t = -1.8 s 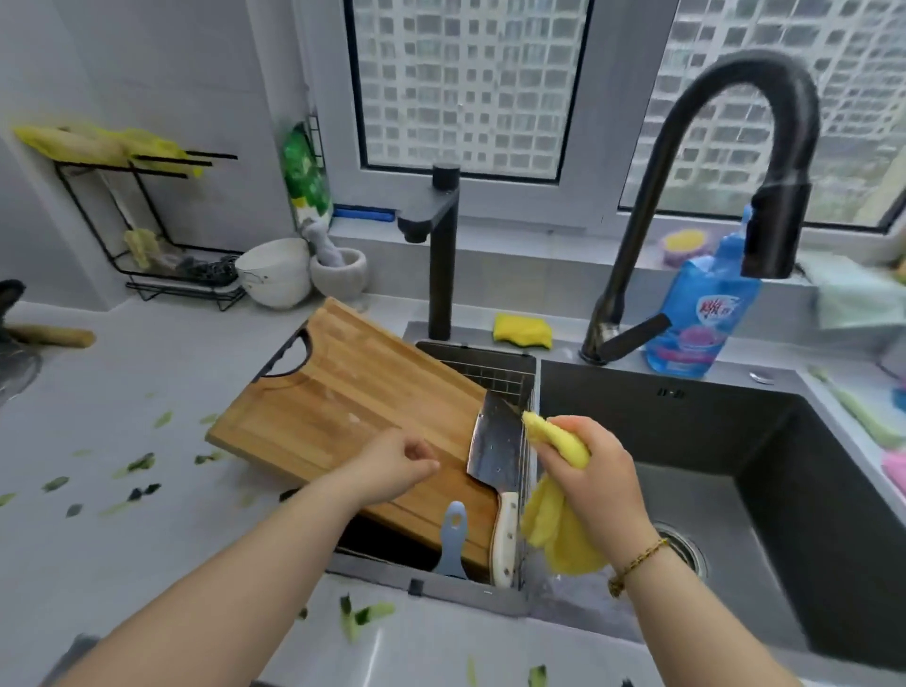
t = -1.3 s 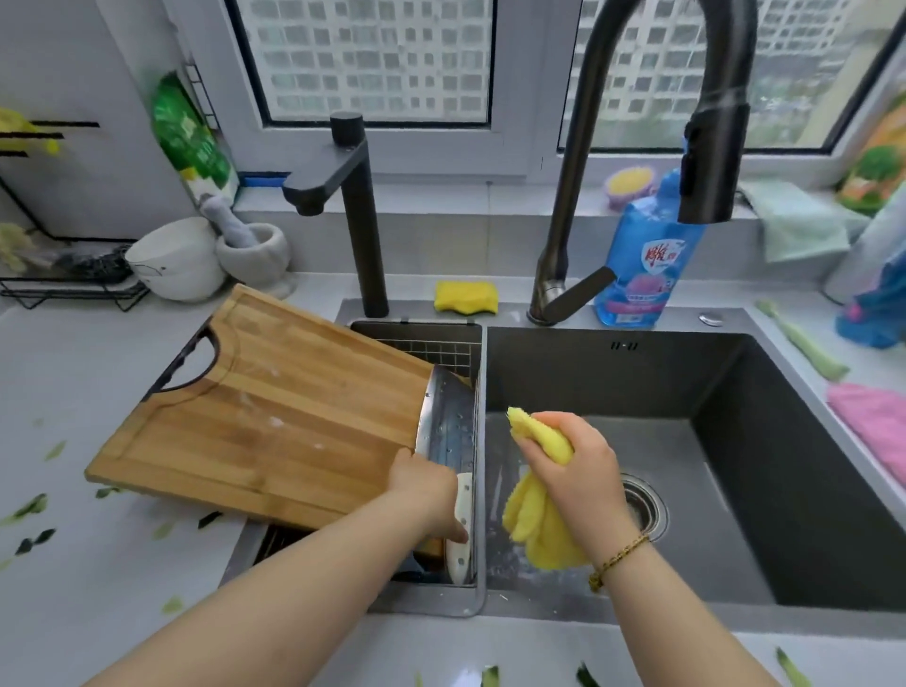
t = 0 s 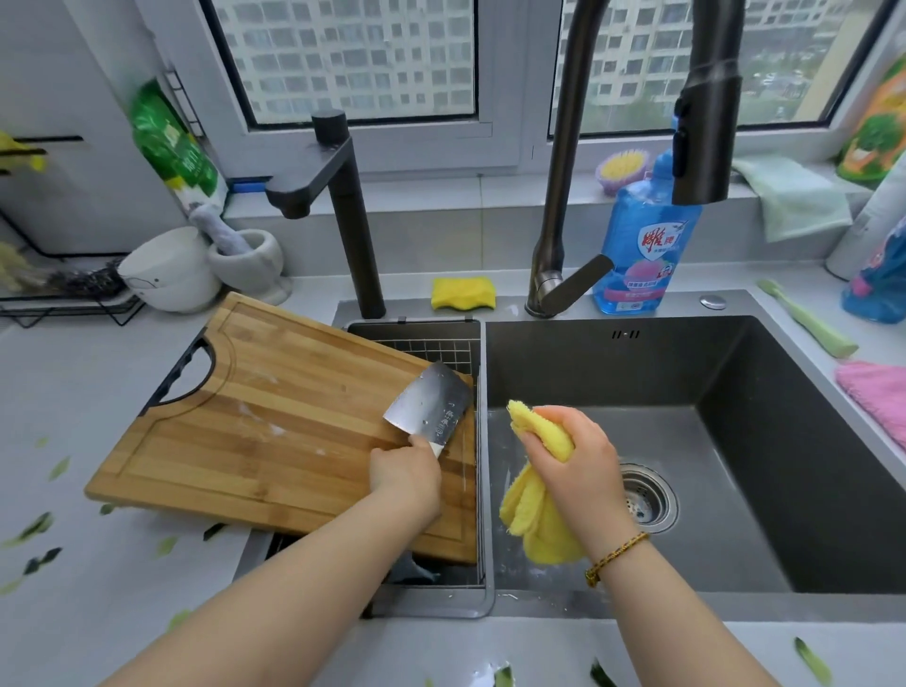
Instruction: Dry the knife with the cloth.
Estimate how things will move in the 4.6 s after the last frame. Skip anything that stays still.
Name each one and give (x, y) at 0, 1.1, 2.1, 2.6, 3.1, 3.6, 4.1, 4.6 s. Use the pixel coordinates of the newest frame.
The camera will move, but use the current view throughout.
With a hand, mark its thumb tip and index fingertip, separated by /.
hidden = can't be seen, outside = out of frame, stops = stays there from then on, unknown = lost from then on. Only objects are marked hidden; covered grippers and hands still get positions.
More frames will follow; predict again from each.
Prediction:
yellow cloth: (535, 489) (330, 353) (391, 322) (460, 325) (525, 380) (400, 416) (464, 368) (470, 372)
white-handled cleaver knife: (429, 422) (428, 347) (411, 368) (428, 366) (421, 371) (407, 338) (407, 367) (402, 351)
left hand: (417, 476)/(413, 424) (329, 407)/(312, 389) (357, 391)/(363, 366) (355, 394)/(362, 363) (356, 406)/(350, 413) (345, 381)/(353, 409) (351, 396)/(359, 425) (339, 382)/(354, 413)
right hand: (520, 427)/(520, 408) (325, 390)/(322, 382) (393, 342)/(384, 330) (451, 346)/(445, 341) (535, 319)/(530, 295) (386, 362)/(380, 343) (458, 286)/(455, 256) (467, 300)/(462, 273)

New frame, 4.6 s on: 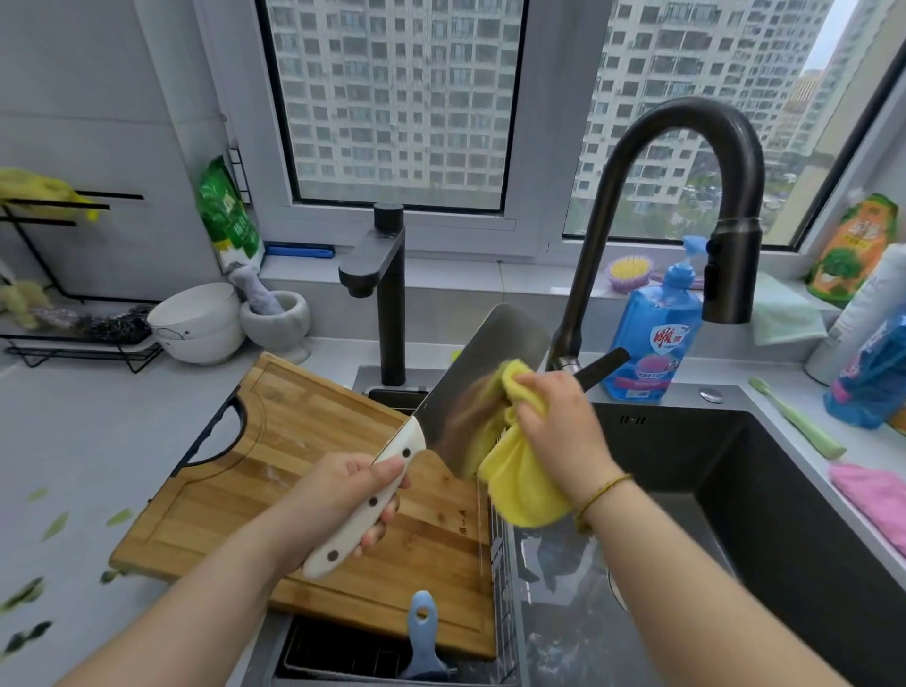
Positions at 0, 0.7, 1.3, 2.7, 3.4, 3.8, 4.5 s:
yellow cloth: (515, 456) (518, 413) (404, 459) hidden hidden hidden hidden
white-handled cleaver knife: (442, 428) (437, 450) (358, 470) hidden hidden hidden hidden
left hand: (409, 462)/(413, 492) (409, 503)/(405, 503) (361, 480)/(346, 490) unknown
right hand: (517, 388)/(509, 362) (520, 357)/(514, 324) (383, 496)/(357, 408) unknown

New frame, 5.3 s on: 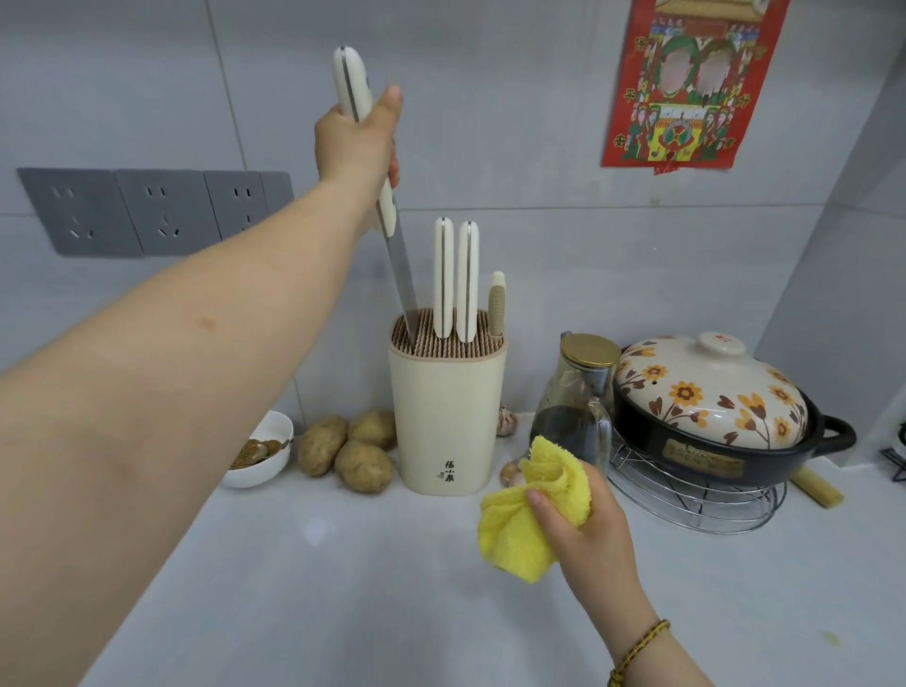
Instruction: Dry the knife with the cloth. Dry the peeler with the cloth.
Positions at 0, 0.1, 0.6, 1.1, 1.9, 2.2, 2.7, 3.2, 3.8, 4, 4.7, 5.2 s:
yellow cloth: (531, 510) (529, 508) (530, 510) (544, 522) (639, 597) outside hidden hidden hidden hidden hidden hidden
white-handled cleaver knife: (385, 210) (388, 211) (398, 220) (407, 296) (401, 291) (401, 291) hidden hidden hidden hidden hidden hidden
left hand: (390, 87)/(380, 122) (398, 91)/(385, 126) (414, 108)/(401, 140) (429, 240)/(421, 274) (486, 337)/(488, 345) (743, 653)/outside unknown
right hand: (523, 489)/(542, 465) (522, 488)/(543, 464) (525, 493)/(540, 464) (538, 502)/(556, 474) (645, 536)/(662, 533) outside unknown

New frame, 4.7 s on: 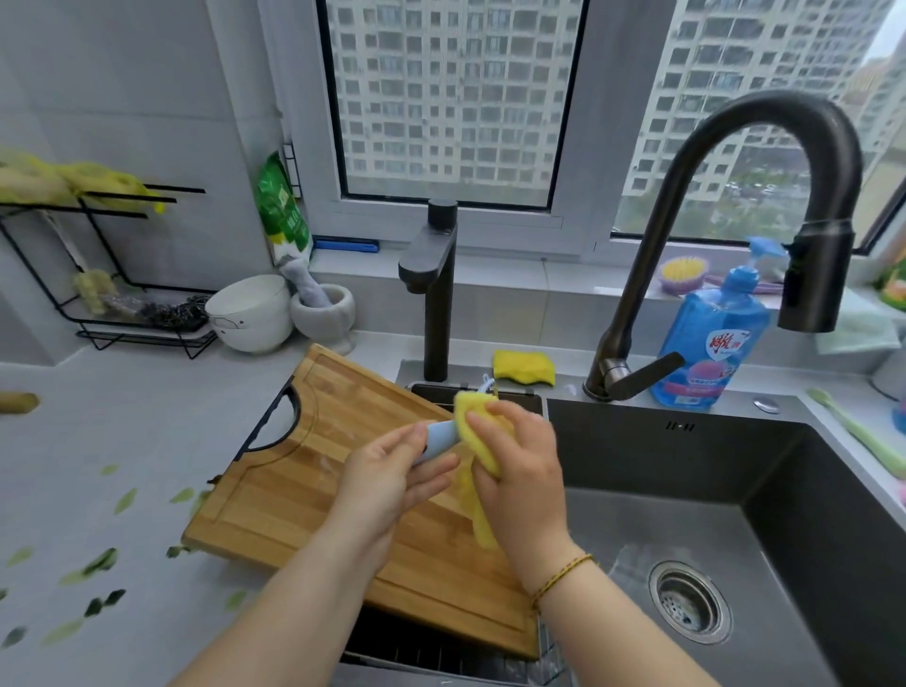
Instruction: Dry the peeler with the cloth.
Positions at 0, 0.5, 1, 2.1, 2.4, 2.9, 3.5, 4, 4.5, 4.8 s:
yellow cloth: (476, 450) (483, 487) (463, 435) (494, 468) (438, 436) (336, 442) (178, 361) (173, 318) (170, 311) (183, 323)
light blue peeler: (444, 435) (450, 417) (444, 449) (405, 397) (377, 406) (251, 384) (146, 262) (161, 240) (131, 248) (95, 236)
left hand: (425, 424)/(443, 419) (446, 463)/(432, 418) (435, 433)/(460, 451) (382, 405)/(389, 383) (376, 409)/(393, 372) (267, 382)/(288, 335) (155, 263)/(166, 252) (152, 232)/(172, 244) (117, 230)/(130, 239) (87, 228)/(93, 246)
right hand: (477, 448)/(464, 409) (492, 441)/(485, 412) (470, 469)/(457, 432) (501, 425)/(485, 391) (411, 413)/(393, 356) (274, 402)/(257, 359) (159, 307)/(152, 303) (150, 266)/(156, 272) (147, 270)/(163, 258) (170, 285)/(178, 270)

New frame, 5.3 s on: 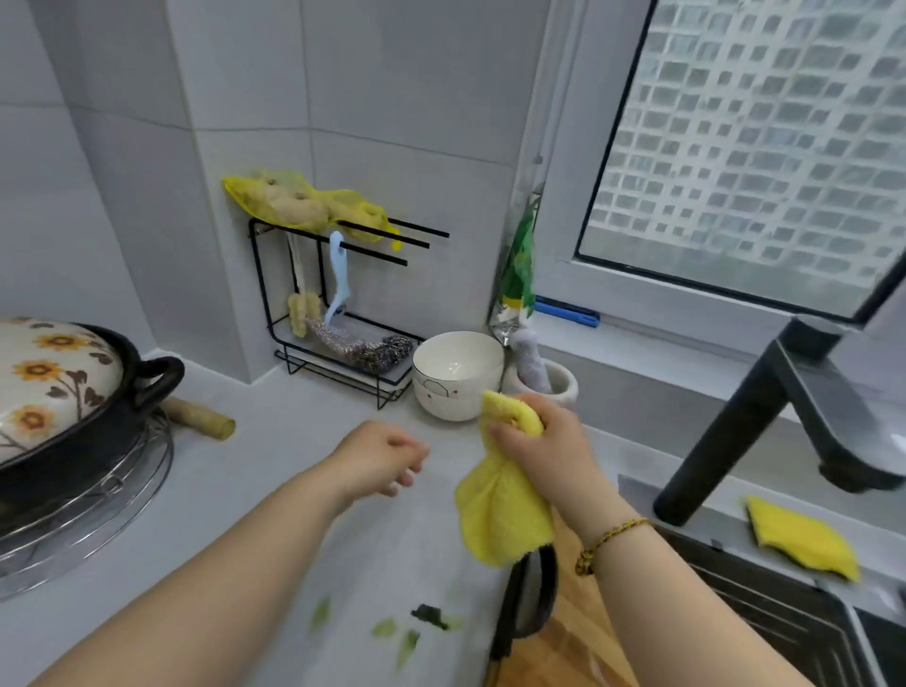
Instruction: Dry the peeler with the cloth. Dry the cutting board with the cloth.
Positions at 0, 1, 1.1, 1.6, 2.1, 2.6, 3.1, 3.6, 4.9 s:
yellow cloth: (503, 489) outside outside outside outside outside outside outside outside
wooden cutting board: (563, 637) (545, 629) (533, 611) (596, 672) outside outside outside outside outside
left hand: (427, 444)/(428, 459) (572, 673)/outside (532, 649)/(582, 667) unknown
right hand: (486, 415)/(490, 405) outside outside outside outside outside outside outside outside

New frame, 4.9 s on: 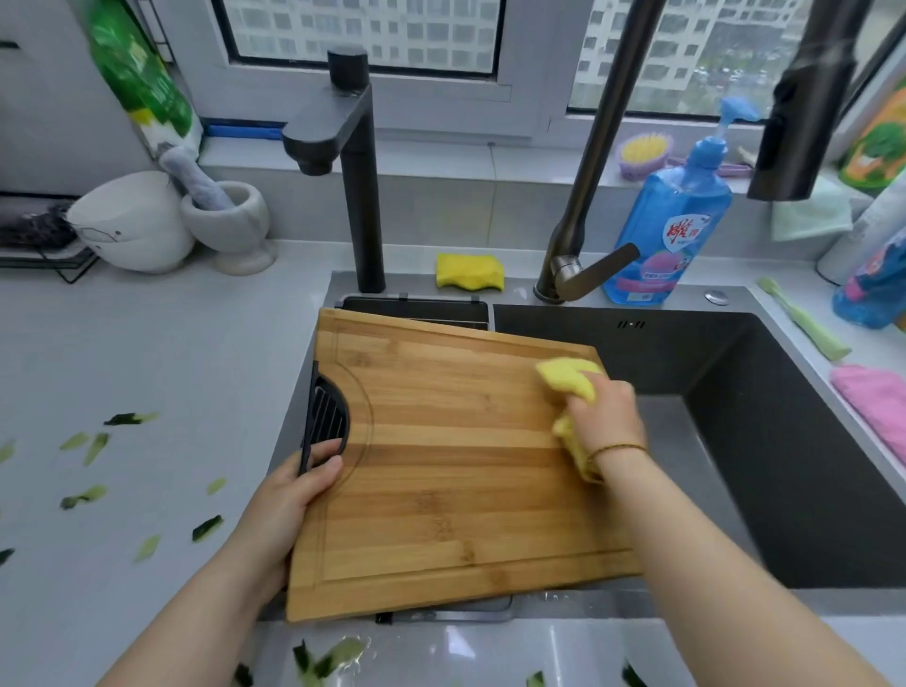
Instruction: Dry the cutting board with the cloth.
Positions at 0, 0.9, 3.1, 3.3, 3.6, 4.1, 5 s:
yellow cloth: (569, 404) (435, 454) hidden (690, 438) (667, 422) (650, 432) (509, 357)
wooden cutting board: (456, 460) (474, 470) hidden (459, 488) (461, 471) (460, 467) (439, 454)
right hand: (572, 390)/(569, 368) (449, 459)/(438, 408) unknown

